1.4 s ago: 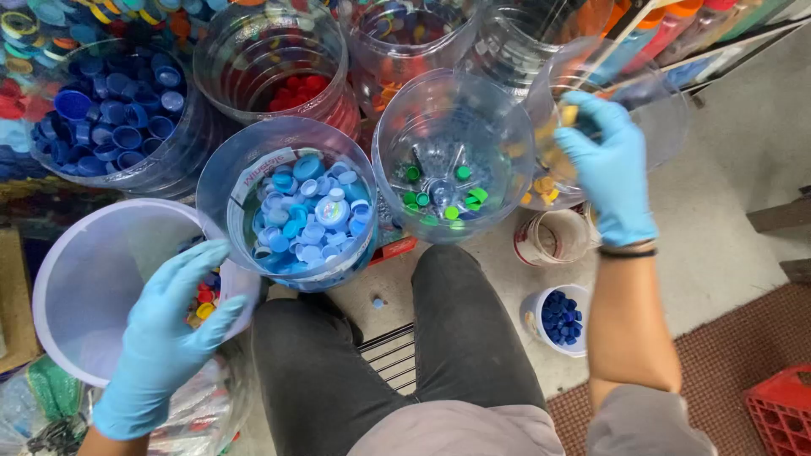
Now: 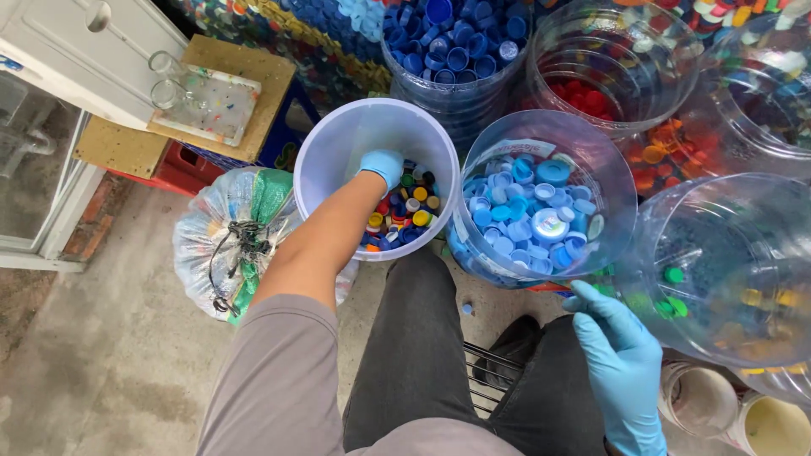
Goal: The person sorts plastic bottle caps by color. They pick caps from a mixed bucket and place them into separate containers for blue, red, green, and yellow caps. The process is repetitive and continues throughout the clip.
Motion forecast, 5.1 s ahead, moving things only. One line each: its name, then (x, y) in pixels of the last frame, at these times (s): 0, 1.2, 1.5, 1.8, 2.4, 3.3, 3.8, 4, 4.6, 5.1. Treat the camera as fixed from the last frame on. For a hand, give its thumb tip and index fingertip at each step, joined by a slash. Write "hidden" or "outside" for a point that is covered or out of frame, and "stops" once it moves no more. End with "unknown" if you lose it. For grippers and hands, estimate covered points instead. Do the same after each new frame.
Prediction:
dark blue bottle cap: hidden hidden (416, 202) (413, 170) hidden hidden hidden hidden hidden hidden
dark blue bottle cap: hidden hidden hidden hidden hidden hidden hidden (387, 166) (459, 80) hidden
left hand: (393, 175)/(396, 166) (383, 173)/(385, 167) (410, 206)/(409, 193) (405, 171)/(405, 168) (376, 203)/(373, 202) (390, 217)/(390, 208) (395, 193)/(396, 187) (395, 177)/(396, 167) (400, 157)/(400, 146) (385, 200)/(388, 196)
right hand: (579, 315)/(580, 285) (509, 298)/(514, 264) (423, 235)/(428, 188) (403, 182)/(402, 147) (463, 46)/(468, 9) (483, 228)/(488, 194) (488, 235)/(498, 199) (447, 219)/(454, 185) (444, 86)/(453, 80) (465, 41)/(464, 26)

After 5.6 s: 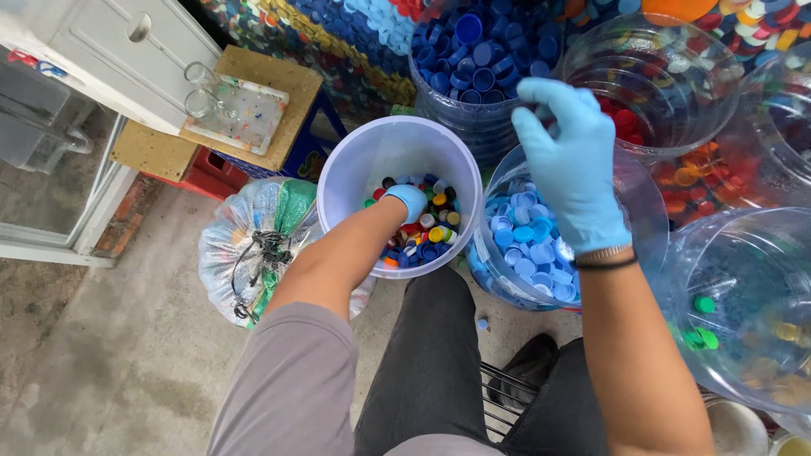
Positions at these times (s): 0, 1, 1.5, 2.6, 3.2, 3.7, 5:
white bottle cap: hidden hidden hidden hidden (384, 205) (378, 225) hidden
left hand: (412, 215)/(413, 213) (425, 189)/(423, 159) (401, 211)/(405, 202) (426, 234)/(429, 209) (406, 197)/(413, 198) (421, 176)/(421, 207) (407, 213)/(415, 205)
right hand: (523, 111)/(518, 87) (460, 133)/(467, 121) (529, 56)/(532, 48) (540, 186)/(533, 160) (417, 225)/(409, 194) (412, 205)/(415, 199) (515, 63)/(506, 48)

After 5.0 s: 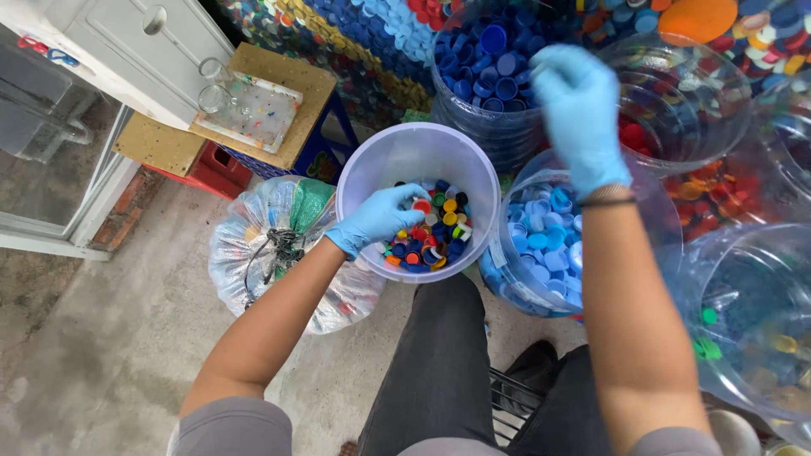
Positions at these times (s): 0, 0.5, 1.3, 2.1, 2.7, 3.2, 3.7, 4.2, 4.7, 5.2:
orange bottle cap: (421, 205) (430, 214) (633, 254) outside hidden hidden hidden hidden hidden hidden
white bottle cap: hidden (424, 213) (439, 235) (439, 233) (466, 253) (633, 334) outside hidden hidden hidden
left hand: (422, 214)/(429, 207) (444, 228)/(440, 200) (452, 247)/(438, 227) (455, 248)/(441, 239) (478, 260)/(469, 246) (631, 335)/(641, 334) (623, 357)/(632, 312) (417, 260)/(418, 238) (393, 224)/(392, 224) (393, 238)/(395, 222)
right hand: (539, 72)/(531, 57) (435, 211)/(434, 199) (631, 248)/(648, 243) outside (765, 249)/(757, 223) (634, 336)/(648, 310) outside outside outside (664, 386)/(649, 349)

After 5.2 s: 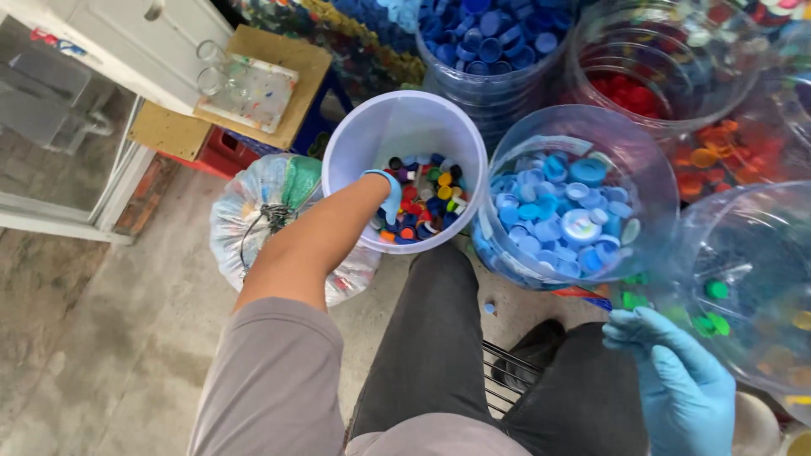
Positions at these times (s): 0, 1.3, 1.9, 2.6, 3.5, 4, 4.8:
left hand: (393, 211)/(396, 196) (467, 63)/(492, 55) (416, 46)/(416, 53) (409, 207)/(417, 197) (444, 203)/(446, 202) (524, 264)/(532, 252) (416, 214)/(419, 208)
right hand: (655, 347)/(643, 312) (546, 288)/(546, 252) (568, 298)/(563, 271) (568, 326)/(561, 300) (544, 332)/(558, 292) (534, 270)/(556, 239) (669, 95)/(708, 69)

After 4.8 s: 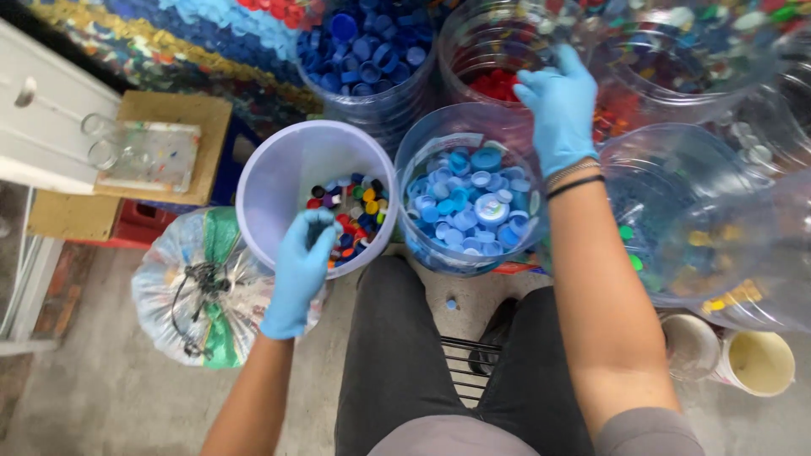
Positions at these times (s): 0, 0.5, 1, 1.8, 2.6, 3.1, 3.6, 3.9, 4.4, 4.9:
red bottle cap: hidden hidden hidden hidden hidden hidden (377, 207) (398, 196) hidden hidden
left hand: (333, 229)/(335, 223) (336, 210)/(336, 205) (340, 217)/(343, 218) (393, 197)/(394, 190) (343, 220)/(344, 216) (346, 220)/(344, 221) (373, 214)/(367, 215) (400, 215)/(400, 196) (329, 198)/(332, 204) (331, 216)/(329, 205)
right hand: (521, 75)/(543, 48) (530, 199)/(525, 166) (515, 245)/(507, 219) (398, 193)/(389, 166) (525, 73)/(542, 47) (497, 160)/(493, 140) (393, 215)/(388, 180) (401, 192)/(392, 171) (532, 70)/(545, 45) (488, 194)/(481, 167)

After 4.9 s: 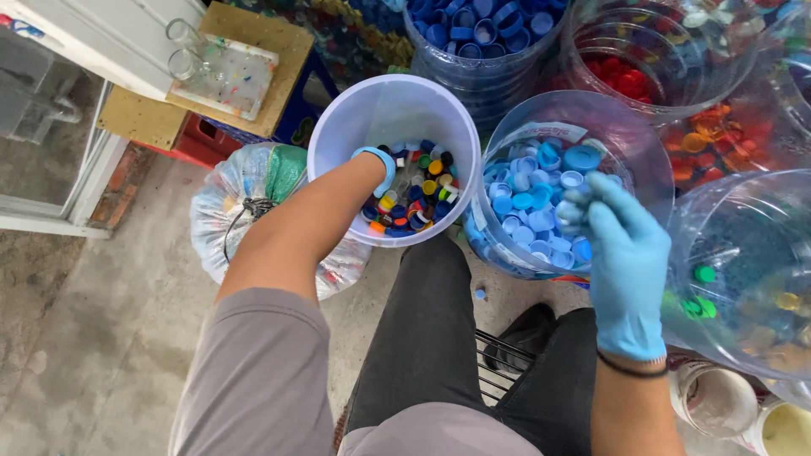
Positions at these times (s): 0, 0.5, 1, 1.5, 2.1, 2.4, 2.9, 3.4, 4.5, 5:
yellow bottle cap: hidden hidden hidden hidden (404, 165) (410, 166) (403, 158) (419, 154) outside hidden
red bottle cap: hidden hidden hidden hidden (404, 158) (414, 159) (405, 152) (394, 145) (398, 159) (401, 164)
left hand: (391, 182)/(390, 170) (425, 176)/(435, 157) (426, 238)/(454, 192) (417, 173)/(424, 171) (408, 150)/(415, 149) (415, 155)/(419, 148) (408, 145)/(409, 141) (400, 148)/(391, 137) (391, 172)/(384, 165) (413, 172)/(413, 156)
right hand: (591, 209)/(591, 177) (590, 252)/(585, 225) (586, 258)/(581, 230) (592, 262)/(586, 234) (517, 244)/(527, 212) (414, 189)/(414, 162) (404, 163)/(408, 157) (413, 156)/(414, 154) outside outside

